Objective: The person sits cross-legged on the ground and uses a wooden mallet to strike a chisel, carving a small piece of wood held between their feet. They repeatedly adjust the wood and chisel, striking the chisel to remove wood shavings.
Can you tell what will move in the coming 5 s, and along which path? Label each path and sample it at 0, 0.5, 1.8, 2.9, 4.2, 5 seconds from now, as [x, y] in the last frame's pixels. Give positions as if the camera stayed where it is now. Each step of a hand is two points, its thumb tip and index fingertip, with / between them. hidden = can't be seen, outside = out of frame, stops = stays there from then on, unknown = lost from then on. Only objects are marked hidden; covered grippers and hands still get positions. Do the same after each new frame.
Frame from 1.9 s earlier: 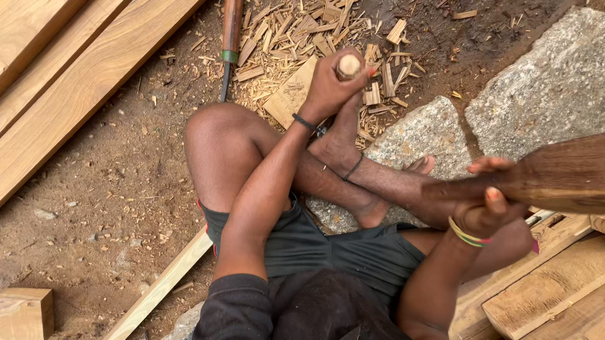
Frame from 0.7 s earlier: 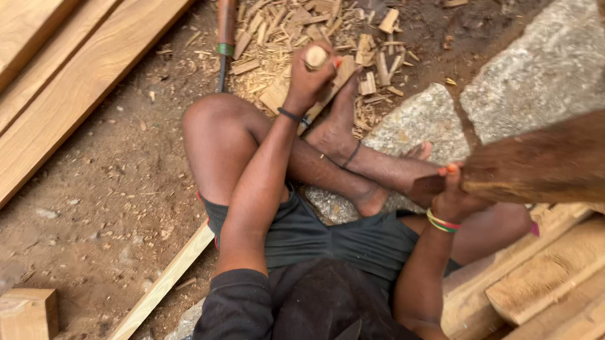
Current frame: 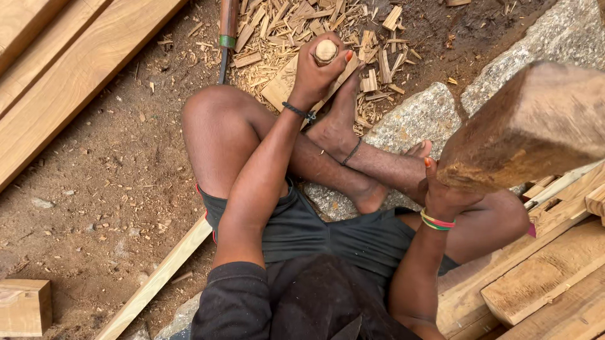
wooden mallet: [515, 134] [505, 114] [499, 82] [484, 65] [448, 54] [416, 78]
wide flat chisel with wooden handle: [324, 56] [328, 58] [324, 47] [331, 58] [341, 70] hidden
left hand: [349, 53]/[342, 57] [351, 56]/[346, 57] [350, 43]/[344, 47] [354, 57]/[349, 57] [362, 77]/[353, 70] [352, 80]/[350, 57]
right hand: [425, 159]/[484, 158] [423, 148]/[471, 145] [419, 136]/[448, 129] [413, 121]/[469, 102] [441, 105]/[511, 61] [459, 122]/[483, 66]

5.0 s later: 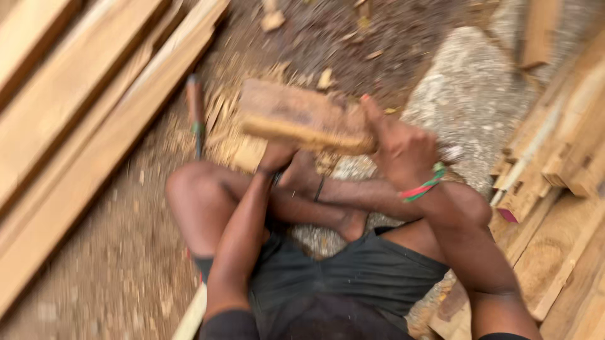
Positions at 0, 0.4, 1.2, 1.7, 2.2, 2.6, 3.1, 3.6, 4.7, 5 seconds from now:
wooden mallet: [326, 123] [323, 141] [334, 130] [365, 126] [347, 130] [345, 131] [339, 130] [365, 133] stops
wide flat chisel with wooden handle: hidden hidden hidden [267, 118] [267, 118] [252, 129] [265, 129] [273, 126] hidden hidden
left hand: [306, 142]/[298, 126] [292, 152]/[291, 145] [300, 147]/[295, 143] [284, 108]/[278, 111] [284, 108]/[280, 112] [262, 117]/[266, 122] [276, 119]/[277, 124] [289, 120]/[284, 122] [302, 120]/[290, 109] [297, 115]/[292, 112]
right hand: [381, 141]/[366, 100] [365, 152]/[354, 121] [362, 153]/[373, 120] [379, 153]/[388, 117] [361, 150]/[374, 126] [373, 135]/[379, 127] [355, 126]/[356, 124] [320, 62]/[326, 61] [243, 100]/[248, 92] [243, 104]/[250, 93]

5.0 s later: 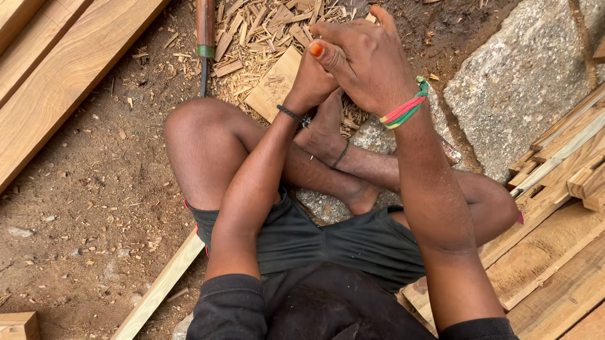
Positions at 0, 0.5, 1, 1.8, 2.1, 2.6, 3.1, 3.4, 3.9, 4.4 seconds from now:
wide flat chisel with wooden handle: hidden [329, 66] hidden hidden hidden hidden hidden hidden hidden [317, 66]
left hand: [352, 66]/[345, 59] [355, 71]/[344, 68] [350, 83]/[344, 59] [337, 89]/[337, 71] [327, 95]/[327, 79] [331, 97]/[330, 80] [328, 99]/[328, 82] [332, 95]/[330, 77] [337, 87]/[330, 80] [336, 65]/[330, 72]
right hand: [314, 52]/[316, 27] [348, 38]/[341, 11] [292, 36]/[331, 66] [306, 36]/[321, 34] [302, 70]/[329, 92] [300, 81]/[331, 102] [290, 78]/[325, 99] [319, 87]/[321, 88] [342, 83]/[335, 71] [462, 96]/[422, 77]

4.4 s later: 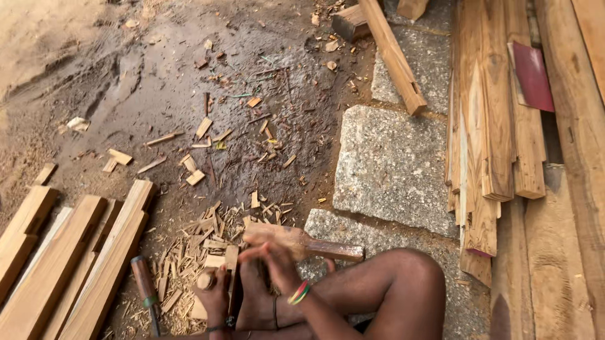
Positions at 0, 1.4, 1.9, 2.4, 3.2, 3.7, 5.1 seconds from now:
wide flat chisel with wooden handle: [207, 282] [193, 280] [198, 285] [267, 294] [257, 292] [231, 303] [237, 304]
left hand: [222, 269]/[221, 277] [205, 275]/[193, 272] [211, 263]/[204, 266] [283, 278]/[272, 274] [237, 275]/[237, 279] [236, 275]/[231, 281] [251, 285]/[236, 288]
right hand: [265, 248]/[244, 250] [255, 251]/[259, 243] [250, 258]/[258, 242] [268, 291]/[274, 272] [271, 273]/[269, 280] [249, 255]/[238, 236] [217, 306]/[234, 291]

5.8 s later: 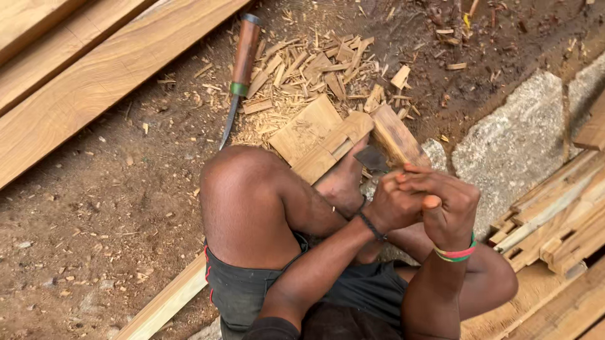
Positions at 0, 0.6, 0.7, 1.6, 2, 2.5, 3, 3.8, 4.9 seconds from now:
wide flat chisel with wooden handle: [392, 175] [387, 167] [385, 163] [383, 155] [382, 162] [376, 161] [392, 178] [385, 167] [394, 168]
left hand: [433, 200]/[430, 192] [421, 171]/[411, 164] [424, 161]/[410, 161] [421, 151]/[406, 149] [414, 162]/[402, 160] [409, 179]/[408, 170] [436, 199]/[429, 203] [430, 166]/[421, 163] [434, 159]/[421, 161]
right hand: [422, 196]/[410, 180] [399, 142]/[397, 132] [441, 160]/[408, 125] [419, 148]/[400, 142] [420, 172]/[411, 153] [391, 175]/[380, 163] [442, 209]/[422, 184] [396, 168]/[394, 148] [465, 158]/[425, 137]

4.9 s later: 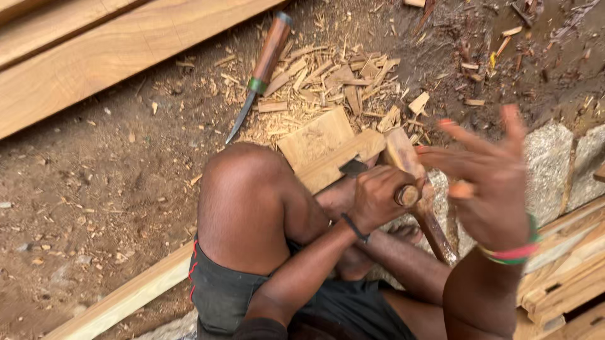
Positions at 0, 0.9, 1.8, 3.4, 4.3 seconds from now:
wooden mallet: [412, 175] [412, 175] [412, 175] [403, 160] [404, 160]
wide flat chisel with wooden handle: [385, 184] [367, 168] [358, 164] [332, 36] [332, 36]
left hand: [425, 183]/[412, 182] [407, 180]/[396, 165] [387, 165]/[380, 153] outside outside
right hand: [454, 186]/[421, 159] [352, 166]/[363, 158] [342, 160]/[355, 156] [410, 175]/[433, 171] [409, 177]/[434, 173]

